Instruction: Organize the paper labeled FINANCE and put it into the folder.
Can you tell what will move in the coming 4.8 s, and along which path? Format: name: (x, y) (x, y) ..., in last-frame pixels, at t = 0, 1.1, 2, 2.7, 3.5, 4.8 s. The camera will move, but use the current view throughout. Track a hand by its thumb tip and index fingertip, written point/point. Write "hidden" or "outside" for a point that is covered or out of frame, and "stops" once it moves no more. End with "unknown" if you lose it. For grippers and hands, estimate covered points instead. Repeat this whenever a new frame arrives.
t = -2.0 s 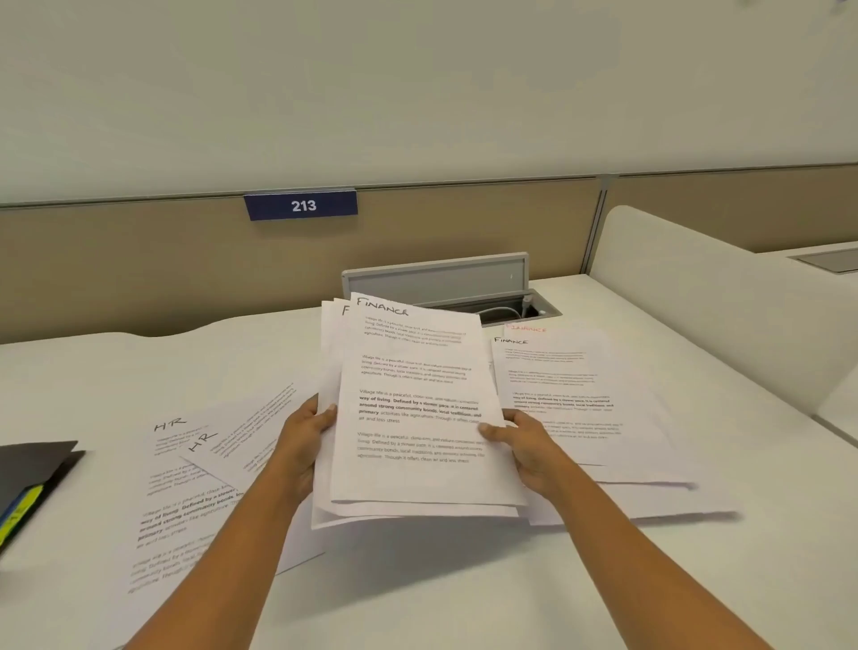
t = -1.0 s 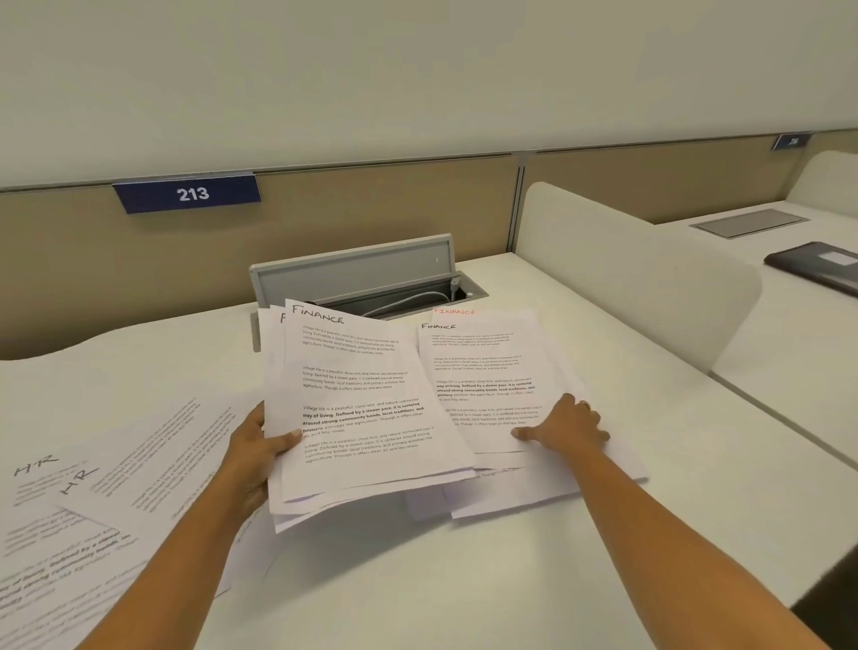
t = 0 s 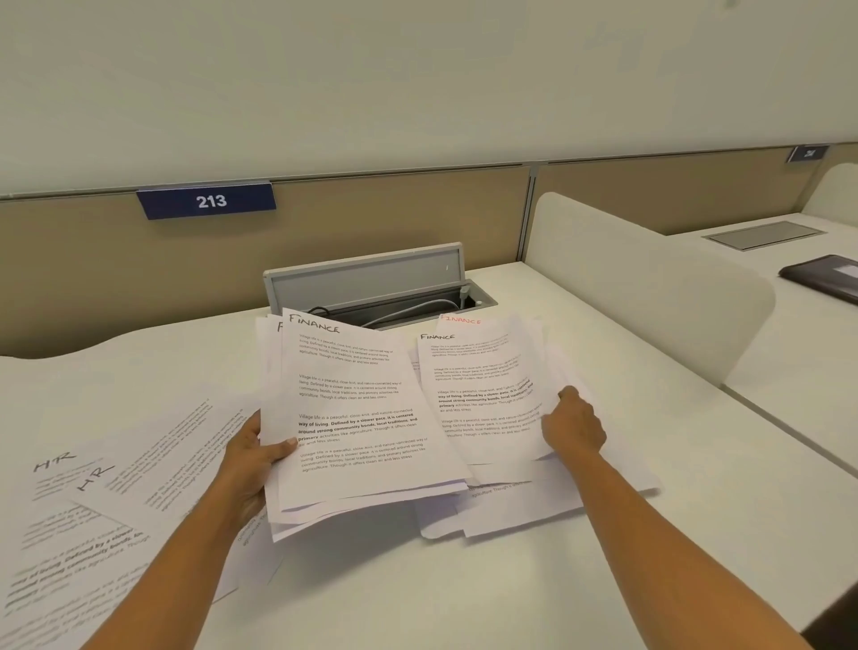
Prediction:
stack of FINANCE papers: (354, 420) (356, 416) (338, 409) (346, 405) (350, 401) (361, 414)
printed sheet labeled FINANCE: (485, 393) (373, 393) hidden hidden hidden hidden
sheet with red FINANCE label: (476, 320) (476, 320) (485, 371) (491, 355) (372, 383) hidden
sheet with red FINANCE label: hidden (507, 452) (507, 452) (507, 452) (507, 452) (510, 406)
left hand: (303, 444)/(295, 409) (297, 426)/(292, 396) (293, 446)/(278, 405) (296, 443)/(282, 403) (289, 428)/(274, 396) (312, 445)/(298, 402)
right hand: (553, 417)/(567, 399) (442, 419)/(451, 418) (513, 409)/(548, 403) (550, 370)/(559, 365) (442, 404)/(449, 395) (552, 426)/(586, 402)

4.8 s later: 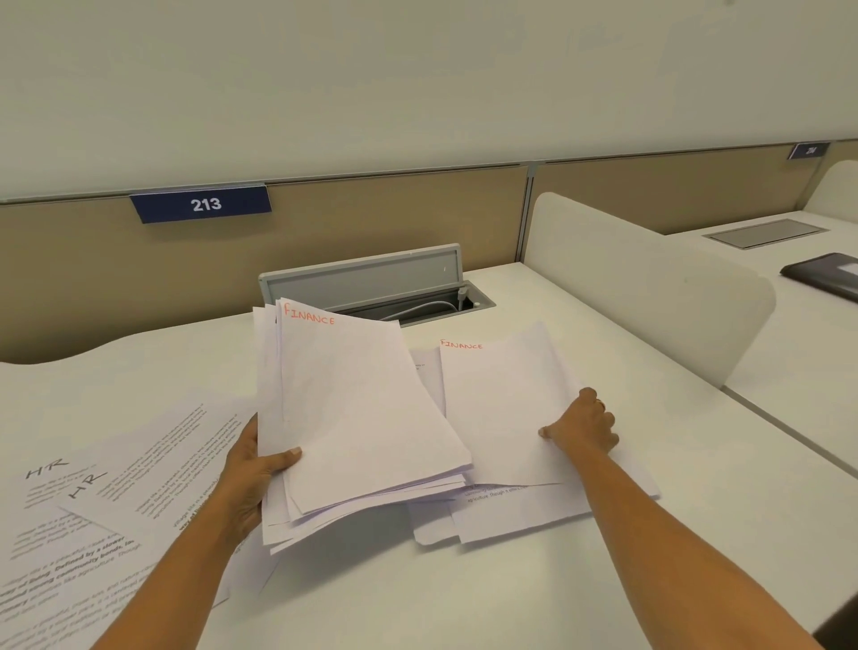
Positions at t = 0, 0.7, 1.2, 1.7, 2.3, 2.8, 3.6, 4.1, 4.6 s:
stack of FINANCE papers: (355, 418) (332, 418) (324, 411) (278, 428) (186, 409) (200, 438) (200, 412) (210, 429) (97, 485)
sheet with red FINANCE label: (507, 409) (422, 303) (342, 395) hidden hidden hidden hidden hidden hidden
left hand: (305, 451)/(291, 407) (283, 458)/(264, 414) (245, 455)/(231, 413) (195, 453)/(199, 424) (100, 465)/(117, 420) (136, 484)/(133, 458) (134, 442)/(126, 440) (148, 484)/(148, 472) outside
right hand: (549, 430)/(584, 404) (478, 269)/(477, 268) (414, 389)/(423, 387) (353, 413)/(348, 392) (259, 426)/(267, 402) (258, 451)/(270, 426) (261, 417)/(268, 405) (260, 447)/(267, 430) (169, 452)/(176, 447)

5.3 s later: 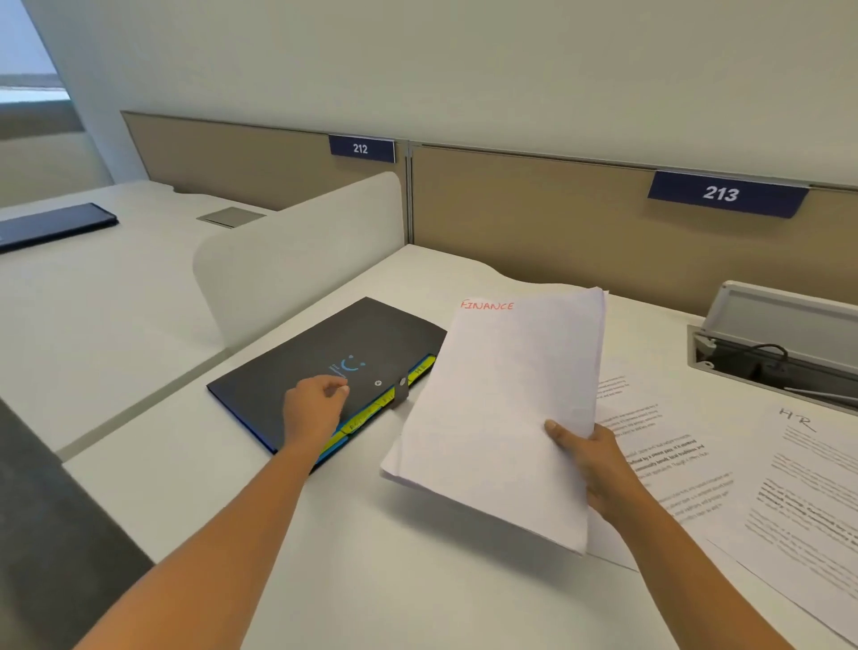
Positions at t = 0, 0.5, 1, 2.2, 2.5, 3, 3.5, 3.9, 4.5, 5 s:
stack of FINANCE papers: (507, 409) (494, 395) (500, 396) (421, 382) (390, 385) (358, 401) (357, 399) (370, 378) (354, 384) (363, 370)
dark gray expanding folder: (328, 369) (327, 369) (331, 369) (309, 360) (309, 354) (299, 356) (303, 355) (310, 358) (319, 360) (322, 364)
left hand: (342, 385)/(342, 379) (389, 387)/(363, 366) (371, 390)/(365, 376) (358, 331)/(370, 331) (352, 331)/(374, 319) (337, 340)/(369, 314) (308, 355)/(344, 333) (323, 332)/(353, 316) (311, 371)/(351, 344) (326, 385)/(360, 350)
right hand: (542, 421)/(543, 417) (539, 414)/(538, 410) (544, 412)/(547, 408) (486, 398)/(483, 397) (443, 404)/(440, 394) (386, 426)/(431, 379) (425, 427)/(405, 412) (412, 406)/(393, 396) (389, 425)/(371, 423) (377, 401)/(368, 385)

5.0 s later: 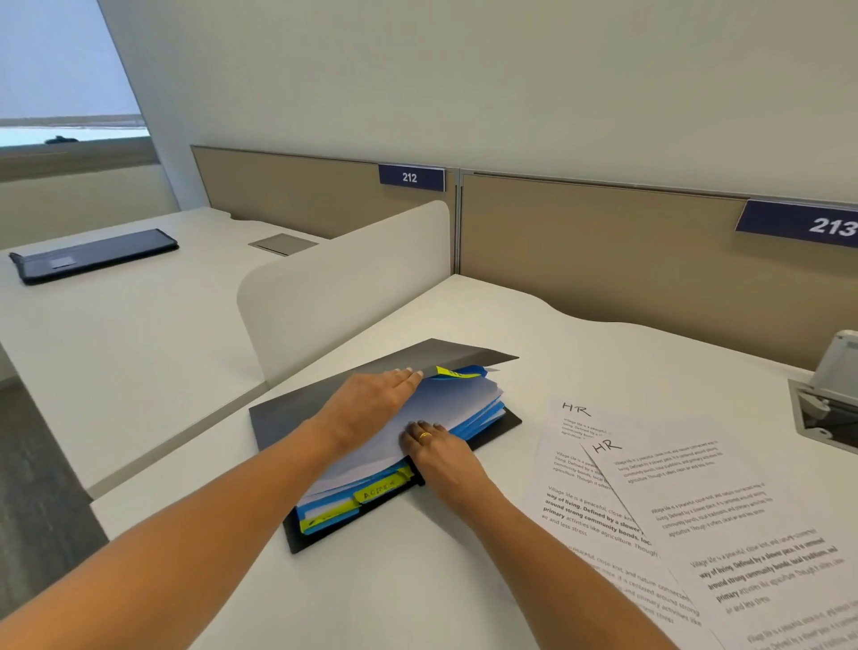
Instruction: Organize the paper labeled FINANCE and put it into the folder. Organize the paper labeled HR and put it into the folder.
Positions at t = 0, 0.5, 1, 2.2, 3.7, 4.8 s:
dark gray expanding folder: (362, 409) (362, 407) (364, 411) (381, 415) stops
printed sheet labeled HR: (590, 509) (590, 509) (590, 509) (590, 509) (580, 530) (666, 423)
printed sheet labeled HR: (737, 550) (737, 550) (737, 550) (789, 566) (783, 637) outside
left hand: (366, 435)/(405, 397) (369, 428)/(406, 393) (383, 439)/(412, 408) (500, 456)/(496, 417) (578, 495)/(561, 488) (686, 482)/(670, 434)
right hand: (421, 454)/(411, 435) (403, 452)/(433, 438) (420, 469)/(425, 452) (682, 516)/(692, 514) (678, 570)/(714, 544) (848, 518)/(838, 499)

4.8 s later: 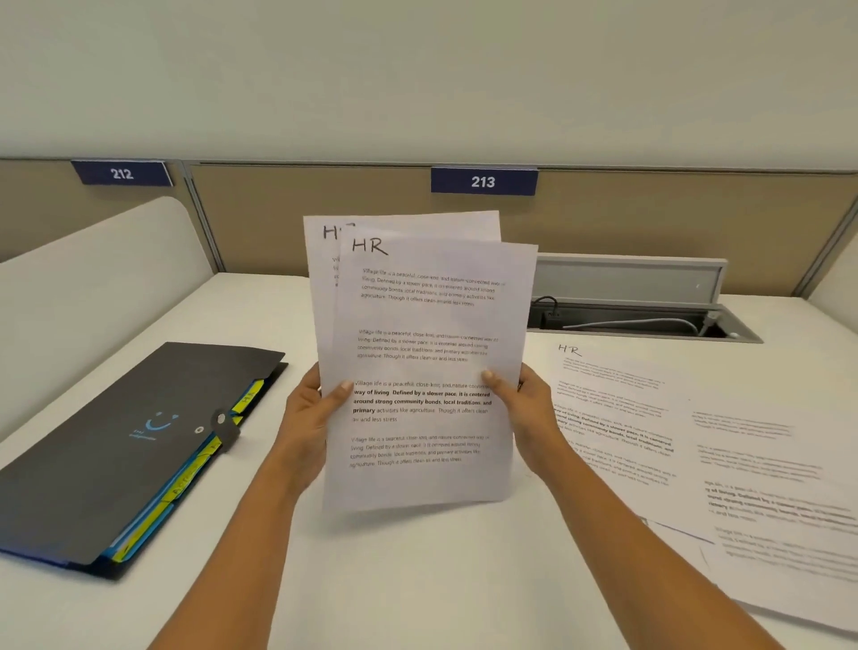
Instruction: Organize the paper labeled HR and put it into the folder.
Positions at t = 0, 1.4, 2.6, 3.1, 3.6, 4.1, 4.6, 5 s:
printed sheet labeled HR: (335, 348) (452, 428) (442, 409) (461, 416) (465, 415) (464, 412) (465, 409) (462, 405)
printed sheet labeled HR: (432, 369) (463, 435) hidden hidden hidden hidden hidden hidden
printed sheet labeled HR: (619, 429) (571, 416) (529, 426) (547, 433) (549, 434) (552, 435) (552, 424) (517, 410)
printed sheet labeled HR: (778, 509) (778, 509) (749, 501) (734, 494) (731, 487) (729, 438) (729, 335) (609, 414)
left hand: (361, 385)/(363, 357) (404, 432)/(408, 415) (458, 439)/(461, 404) (478, 453)/(479, 416) (481, 454)/(481, 417) (480, 453)/(481, 415) stops
right hand: (481, 371)/(482, 362) (535, 415)/(531, 386) (675, 479)/(669, 456) (743, 504)/(836, 511) (746, 508)/(847, 509) (790, 460)/(832, 453) (779, 326)/(769, 342) (680, 441)/(666, 447)

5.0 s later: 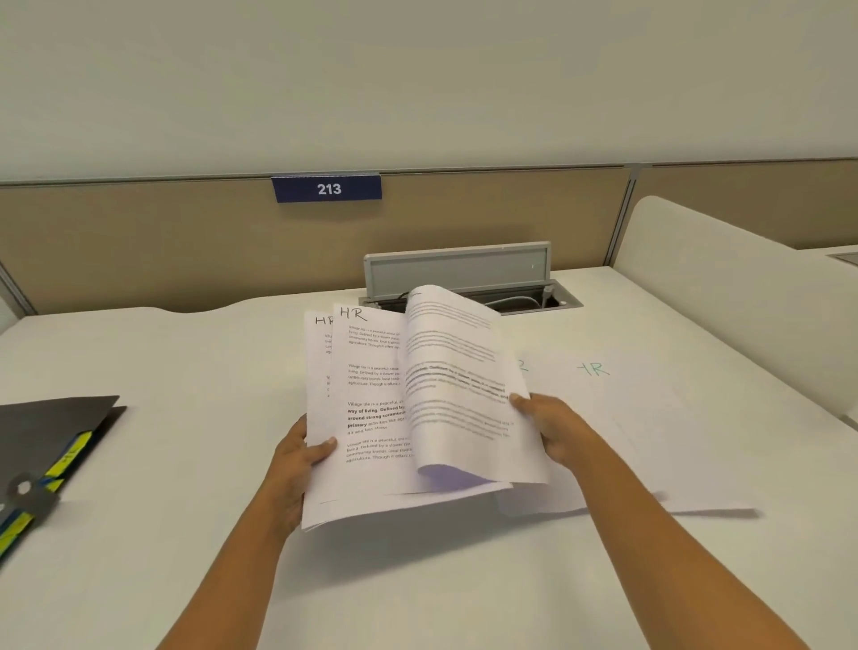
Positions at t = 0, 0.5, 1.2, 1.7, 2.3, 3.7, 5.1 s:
printed sheet labeled HR: (322, 409) (328, 382) hidden hidden hidden hidden hidden
printed sheet labeled HR: (463, 389) (431, 385) (397, 417) (416, 410) (468, 414) hidden hidden
sheet with green HR label: (543, 462) (543, 462) (547, 429) (555, 423) (630, 425) (473, 409) (370, 372)
left hand: (341, 444)/(339, 411) (340, 426)/(346, 400) (340, 456)/(333, 417) (353, 446)/(348, 410) (397, 446)/(393, 412) (368, 436)/(362, 401) (352, 397)/(341, 379)
right hand: (509, 398)/(504, 406) (485, 408)/(481, 392) (575, 432)/(612, 421) (603, 424)/(619, 420) (663, 445)/(705, 447) (509, 403)/(521, 400) (429, 393)/(432, 370)

